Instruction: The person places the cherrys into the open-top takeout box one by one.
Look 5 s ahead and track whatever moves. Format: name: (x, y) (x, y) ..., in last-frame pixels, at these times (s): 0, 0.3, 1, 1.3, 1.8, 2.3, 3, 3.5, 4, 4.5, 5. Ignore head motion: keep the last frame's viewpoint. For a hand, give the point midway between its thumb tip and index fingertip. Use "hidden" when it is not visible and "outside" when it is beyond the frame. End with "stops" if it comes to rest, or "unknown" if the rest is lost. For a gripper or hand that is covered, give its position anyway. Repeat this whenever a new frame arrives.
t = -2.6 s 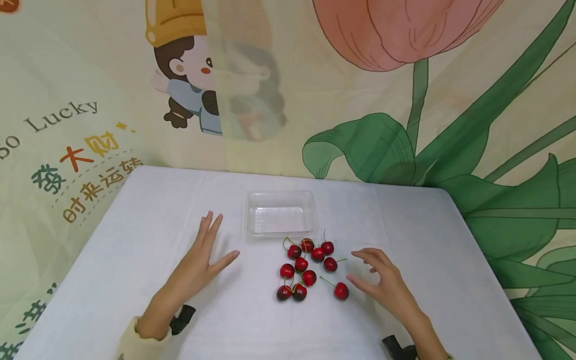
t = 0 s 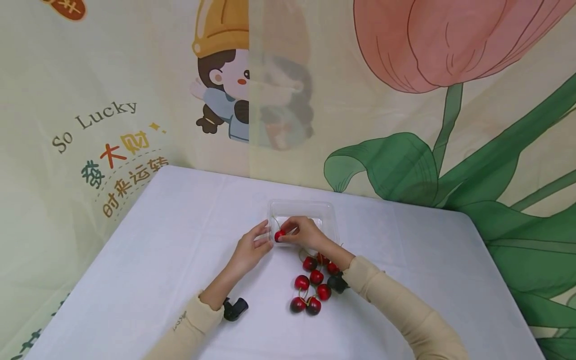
single red cherry: (344, 261) (344, 261) (344, 261) (344, 261) (343, 261) (356, 249) (323, 224) (303, 223) (296, 233) (293, 236) (295, 241)
right hand: (277, 236) (281, 232) (342, 253) (343, 264) (341, 267) (355, 253) (321, 229) (301, 227) (293, 235) (290, 237) (298, 231)

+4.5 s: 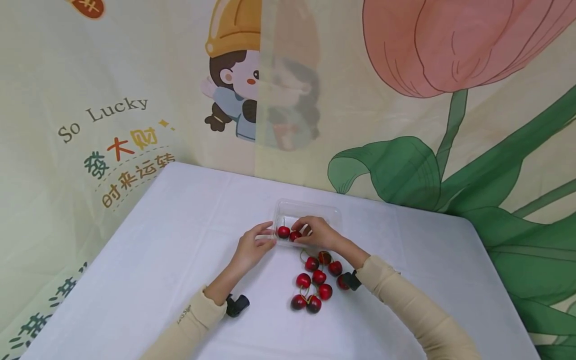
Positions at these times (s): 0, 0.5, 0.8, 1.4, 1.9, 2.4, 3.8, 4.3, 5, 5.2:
single red cherry: (342, 283) (342, 283) (342, 283) (342, 283) (343, 285) (344, 288) (328, 218) (304, 225) (301, 229) (300, 231)
right hand: (291, 237) (300, 231) (312, 231) (335, 271) (341, 290) (341, 292) (326, 221) (301, 226) (298, 232) (298, 233)

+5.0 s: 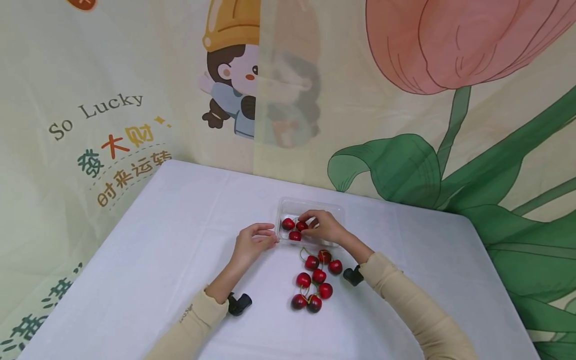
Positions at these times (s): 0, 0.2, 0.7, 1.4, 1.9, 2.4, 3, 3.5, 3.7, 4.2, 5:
pair of joined red cherries: (327, 272) (327, 272) (327, 272) (327, 272) (327, 272) (328, 271) (329, 271) (334, 266) (338, 260) (338, 234) (318, 233)
right hand: (298, 229) (298, 229) (306, 226) (333, 242) (343, 264) (335, 268) (338, 269) (344, 265) (349, 260) (349, 234) (325, 230)

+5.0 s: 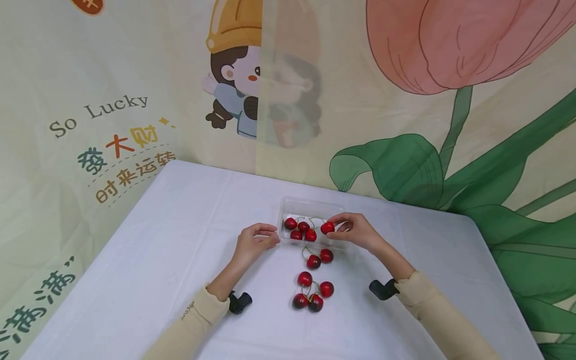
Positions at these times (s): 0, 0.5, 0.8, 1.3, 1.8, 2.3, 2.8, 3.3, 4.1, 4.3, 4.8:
pair of joined red cherries: (316, 284) (316, 284) (316, 284) (316, 284) (316, 284) (316, 284) (316, 284) (316, 284) (317, 286) (317, 285) (323, 270)
right hand: (326, 230) (320, 232) (317, 231) (314, 234) (318, 231) (331, 227) (340, 251) (327, 288) (322, 297) (323, 292) (331, 277)

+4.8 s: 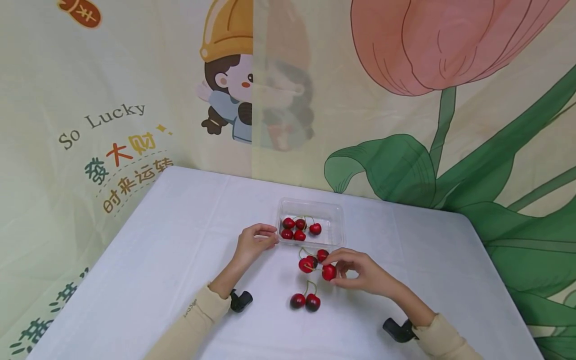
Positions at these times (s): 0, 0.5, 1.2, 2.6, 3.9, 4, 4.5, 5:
pair of joined red cherries: (318, 269) (329, 239) (321, 234) (314, 234) stops
right hand: (326, 275) (336, 247) (327, 239) (318, 240) (328, 263) (324, 272) (309, 303) (304, 309)

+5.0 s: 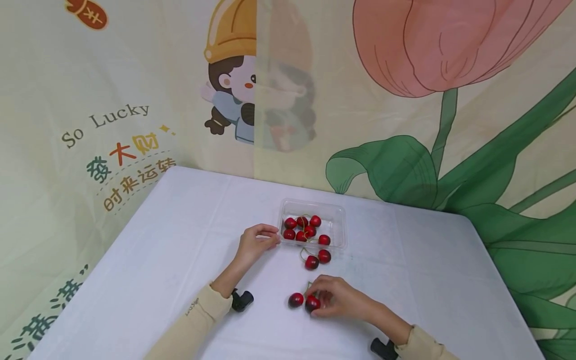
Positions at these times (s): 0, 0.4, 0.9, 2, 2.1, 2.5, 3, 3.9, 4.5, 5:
pair of joined dark red cherries: (304, 302) (305, 301) (316, 280) (331, 221) (331, 221) (326, 225) stops
right hand: (306, 308) (307, 305) (317, 283) (332, 221) (332, 221) (325, 226) (320, 229) (325, 229) (330, 242) (309, 270)

